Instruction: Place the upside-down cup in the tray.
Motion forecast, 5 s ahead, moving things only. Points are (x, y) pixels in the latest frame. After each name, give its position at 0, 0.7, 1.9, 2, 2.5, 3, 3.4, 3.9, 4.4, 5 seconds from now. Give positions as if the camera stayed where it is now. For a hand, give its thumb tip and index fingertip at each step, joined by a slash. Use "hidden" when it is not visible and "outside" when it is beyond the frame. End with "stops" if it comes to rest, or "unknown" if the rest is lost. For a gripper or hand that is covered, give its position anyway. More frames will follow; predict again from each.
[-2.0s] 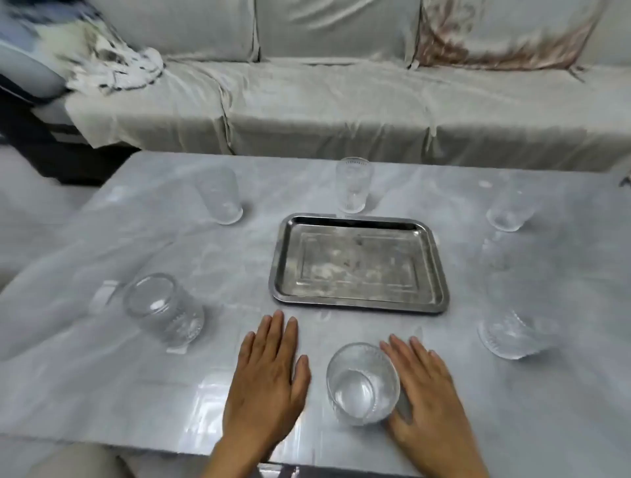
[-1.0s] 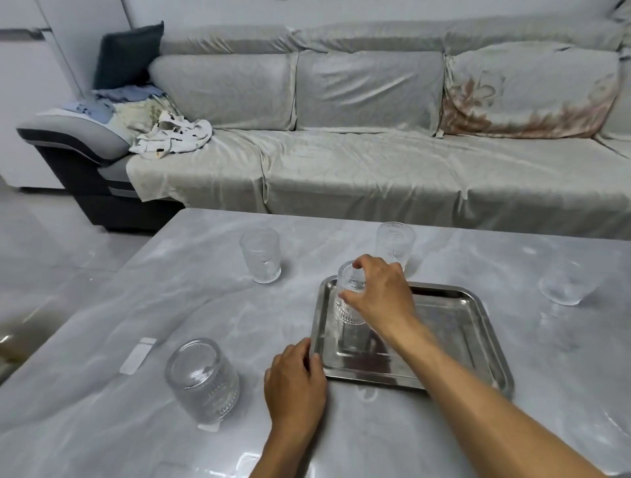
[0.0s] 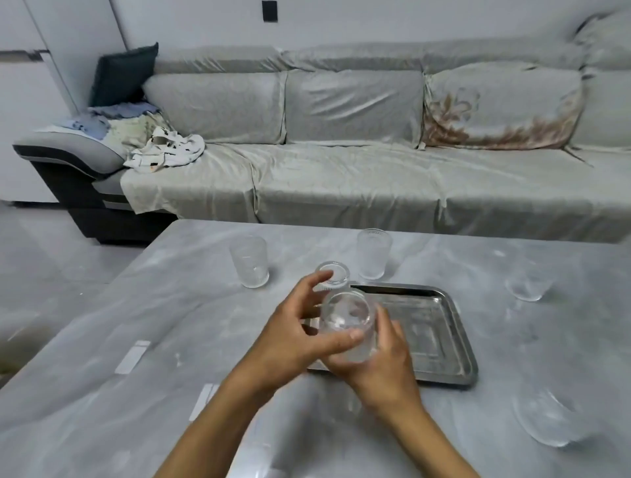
clear ribbed glass cup: (347, 321) (375, 287) stops
clear ribbed glass cup: (554, 415) (554, 415) (430, 291) (423, 298) (416, 287) stops
clear ribbed glass cup: (531, 278) (531, 278) (531, 278) (531, 278) (531, 278) (531, 278) (433, 322) (338, 331) (330, 326) (330, 326)
clear ribbed glass cup: (250, 261) (250, 261) (250, 261) (250, 261) (250, 261) (250, 261) (250, 261) (250, 261) (250, 257) (308, 238)
left hand: (357, 334)/(336, 279) (309, 348)/(303, 329) (363, 307)/(369, 276) (368, 309)/(375, 278) (405, 339)/(424, 301) (445, 328)/(458, 304) (442, 331)/(405, 297) (359, 333)/(342, 293) (285, 272)/(267, 256) (312, 261)/(301, 257)
right hand: (318, 354)/(355, 299) (379, 335)/(401, 303) (415, 293)/(436, 261) (406, 297)/(423, 267) (450, 293)/(465, 268) (542, 283)/(544, 284) (457, 347)/(460, 350) (395, 347)/(402, 318) (362, 359)/(361, 346) (389, 295)/(390, 286)

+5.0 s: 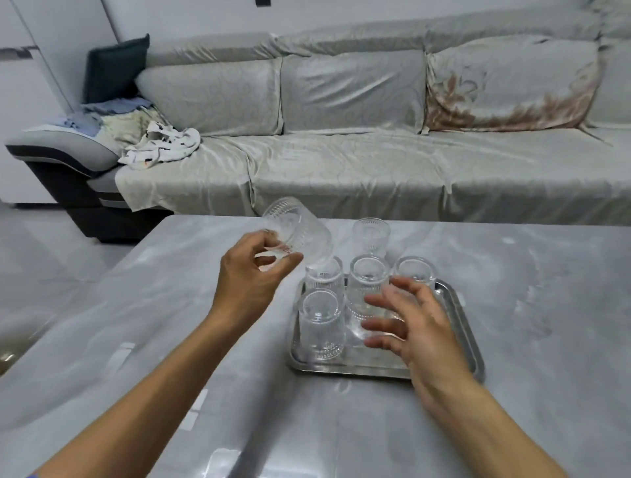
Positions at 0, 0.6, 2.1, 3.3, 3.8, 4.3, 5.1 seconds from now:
clear ribbed glass cup: (297, 230) (397, 318) (372, 326) stops
clear ribbed glass cup: (371, 238) (371, 238) (403, 205) (420, 326) stops
left hand: (297, 255)/(285, 251) (317, 311)/(316, 295) (401, 219)/(400, 221) (325, 351)/(305, 305) (297, 335)/(293, 281) (300, 298)/(305, 250) (299, 328)/(307, 275)
right hand: (381, 290)/(383, 280) (372, 330)/(404, 293) (470, 283)/(481, 269) (405, 347)/(431, 294) (444, 353)/(436, 289) (457, 317)/(435, 264) (462, 339)/(437, 283)

